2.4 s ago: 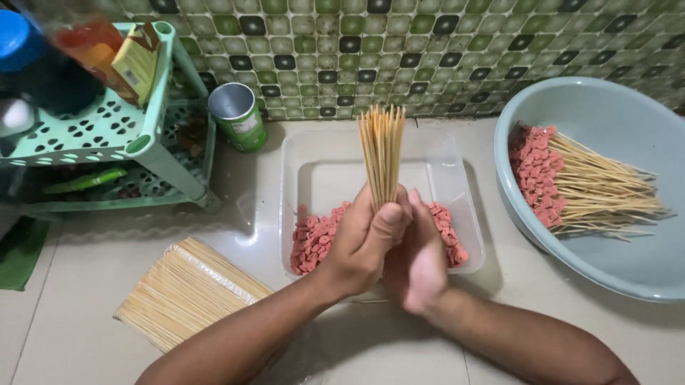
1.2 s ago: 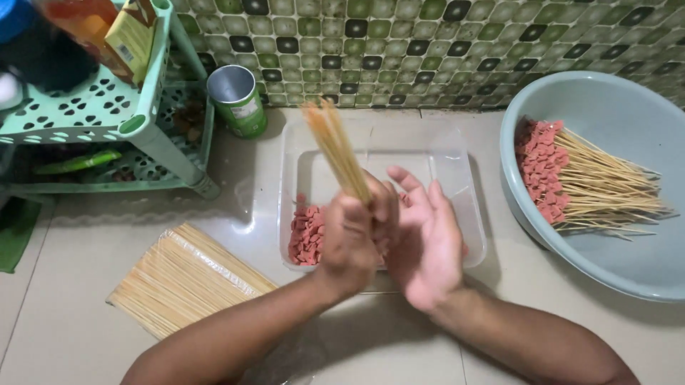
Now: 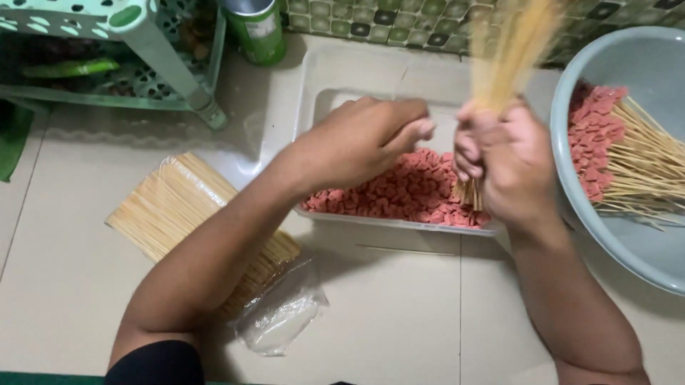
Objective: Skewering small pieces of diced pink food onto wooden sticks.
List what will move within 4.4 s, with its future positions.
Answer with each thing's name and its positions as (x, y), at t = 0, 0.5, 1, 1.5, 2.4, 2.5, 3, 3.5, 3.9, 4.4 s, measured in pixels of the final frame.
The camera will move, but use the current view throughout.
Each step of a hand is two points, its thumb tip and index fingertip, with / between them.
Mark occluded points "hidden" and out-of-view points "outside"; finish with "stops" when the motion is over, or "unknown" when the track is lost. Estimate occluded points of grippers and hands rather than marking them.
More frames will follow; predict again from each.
bundle of wooden skewers: (490, 102) (442, 152) (455, 134) (343, 54) (447, 100) (449, 104) (428, 144) (432, 118) (440, 122) (439, 120)
left hand: (431, 127)/(412, 151) (368, 160)/(382, 146) (435, 136)/(451, 91) (389, 60)/(379, 100) (492, 76)/(505, 134) (505, 95)/(507, 157) (532, 28)/(504, 114) (496, 43)/outside (492, 37)/(507, 4) (371, 152)/(380, 155)
right hand: (477, 109)/(460, 119) (432, 164)/(424, 163) (452, 143)/(434, 145) (440, 109)/(403, 110) (438, 142)/(407, 128) (439, 139)/(413, 147) (423, 153)/(394, 167) (417, 143)/(395, 108) (429, 147)/(422, 165) (434, 136)/(425, 127)

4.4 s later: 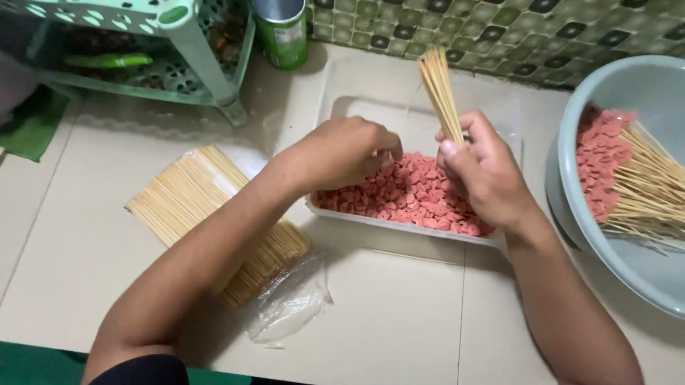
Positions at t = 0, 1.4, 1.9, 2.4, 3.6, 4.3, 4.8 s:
bundle of wooden skewers: (452, 130) (459, 140) (475, 128) (473, 129) (465, 138) stops
single wooden skewer: hidden hidden (454, 111) (453, 118) (441, 127) stops
left hand: (385, 157)/(393, 161) (407, 194)/(406, 188) (415, 188)/(425, 182) (376, 185)/(390, 193) (395, 73)/(394, 55) (399, 76)/(398, 64) (403, 81)/(404, 71)
right hand: (446, 145)/(438, 136) (449, 147)/(448, 137) (462, 133)/(465, 127) (457, 133)/(472, 131) (448, 144)/(455, 144) stops

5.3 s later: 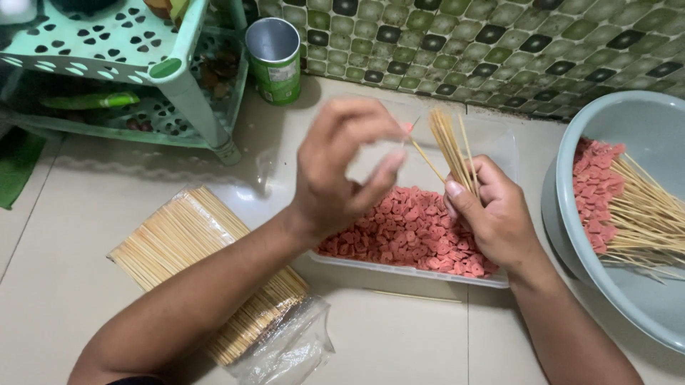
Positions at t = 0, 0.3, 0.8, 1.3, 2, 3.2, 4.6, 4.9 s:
bundle of wooden skewers: (462, 180) (458, 173) (396, 138) (391, 143) (389, 141) (432, 170) (451, 172) (468, 169)
single wooden skewer: (443, 179) (437, 179) (391, 145) (386, 145) (380, 143) (393, 143) stops
small pink food slice: (407, 127) (394, 131) (333, 138) hidden hidden (333, 137) stops
left hand: (400, 149)/(397, 132) (440, 262)/(438, 250) (434, 273)/(424, 260) (428, 265)/(420, 255) (426, 261)/(416, 254) (399, 232)/(402, 227) (384, 244)/(391, 240) (430, 204)/(435, 184)
right hand: (449, 186)/(452, 189) (449, 176)/(441, 186) (400, 150)/(395, 136) (390, 145)/(393, 143) (388, 152)/(390, 147) (421, 187)/(417, 179) (444, 184)/(431, 170) (458, 174)/(443, 161)

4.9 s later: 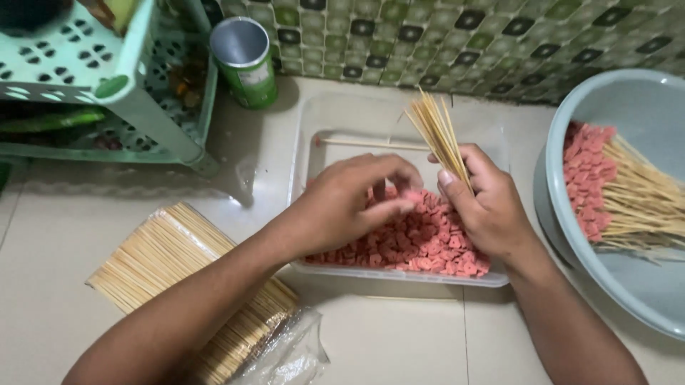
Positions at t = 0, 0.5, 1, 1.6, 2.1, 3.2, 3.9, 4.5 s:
bundle of wooden skewers: (457, 168) (463, 177) (456, 176) (457, 177) (440, 174) (375, 153) (371, 145) (370, 148)
single wooden skewer: hidden (439, 175) (429, 171) (433, 174) (423, 178) (370, 157) hidden hidden
small pink food slice: (413, 197) (383, 128) (380, 123) (391, 135) (381, 146) (313, 155) hidden hidden
left hand: (418, 211)/(421, 190) (380, 130)/(390, 113) (363, 119)/(386, 113) (386, 133)/(399, 117) (441, 275)/(439, 268) (420, 287)/(420, 279) stops
right hand: (446, 174)/(431, 161) (447, 181)/(442, 175) (440, 185)/(435, 175) (442, 184)/(438, 174) (432, 183)/(427, 186) (374, 164)/(369, 154) (375, 149)/(369, 143) (365, 156)/(370, 152)

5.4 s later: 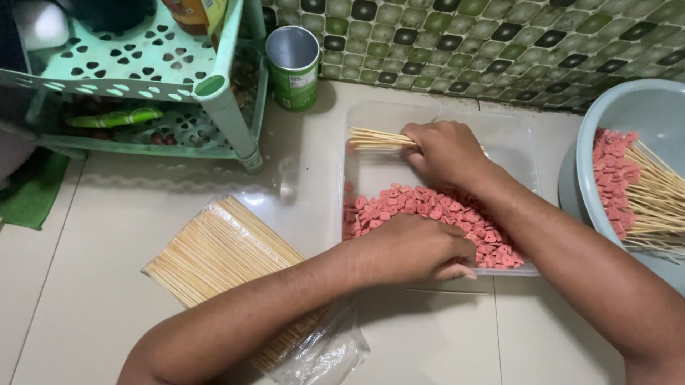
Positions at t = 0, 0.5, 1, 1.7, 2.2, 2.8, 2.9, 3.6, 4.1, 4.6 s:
bundle of wooden skewers: (412, 141) (420, 145) (421, 144) (451, 139) (469, 215) (470, 191) (477, 185) (498, 179) (504, 186) (498, 191)
small pink food slice: hidden hidden hidden hidden hidden hidden hidden (443, 162) (435, 138) (440, 139)
left hand: (468, 273)/(462, 265) (467, 273)/(460, 266) (466, 272)/(461, 266) (473, 257)/(463, 249) (415, 224)/(424, 219) (402, 238)/(421, 245) (398, 230)/(420, 243) (446, 162)/(453, 156) (434, 142)/(437, 129) (437, 145)/(437, 133)
right hand: (407, 151)/(412, 151) (420, 155)/(422, 154) (420, 155)/(425, 154) (434, 151)/(436, 147) (445, 221)/(454, 226) (462, 198)/(474, 206) (468, 192)/(461, 195) (492, 180)/(469, 180) (481, 194)/(482, 185) (478, 198)/(475, 186)

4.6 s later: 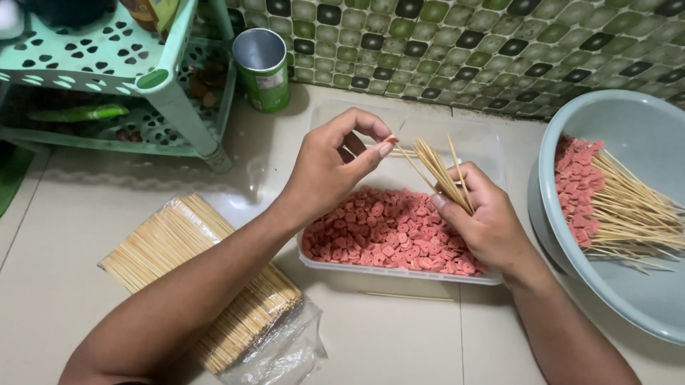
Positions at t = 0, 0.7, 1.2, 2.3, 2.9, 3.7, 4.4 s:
bundle of wooden skewers: (456, 195) (453, 194) (453, 193) (435, 193) (401, 151) (384, 154) (382, 156)
single wooden skewer: (435, 189) (433, 189) (434, 190) (414, 199) (378, 162) (375, 162) hidden
small pink food slice: (392, 140) (397, 145) (399, 145) (369, 172) (325, 160) (322, 153) hidden
left hand: (389, 146)/(389, 134) (391, 153)/(390, 144) (396, 157)/(394, 144) (412, 258)/(406, 254) (406, 259)/(402, 257) (404, 254)/(400, 254) (402, 251)/(397, 252)
right hand: (436, 201)/(435, 189) (435, 202)/(434, 187) (438, 200)/(435, 186) (427, 203)/(434, 210) (398, 156)/(399, 165) (389, 160)/(384, 162) (382, 166)/(383, 165)

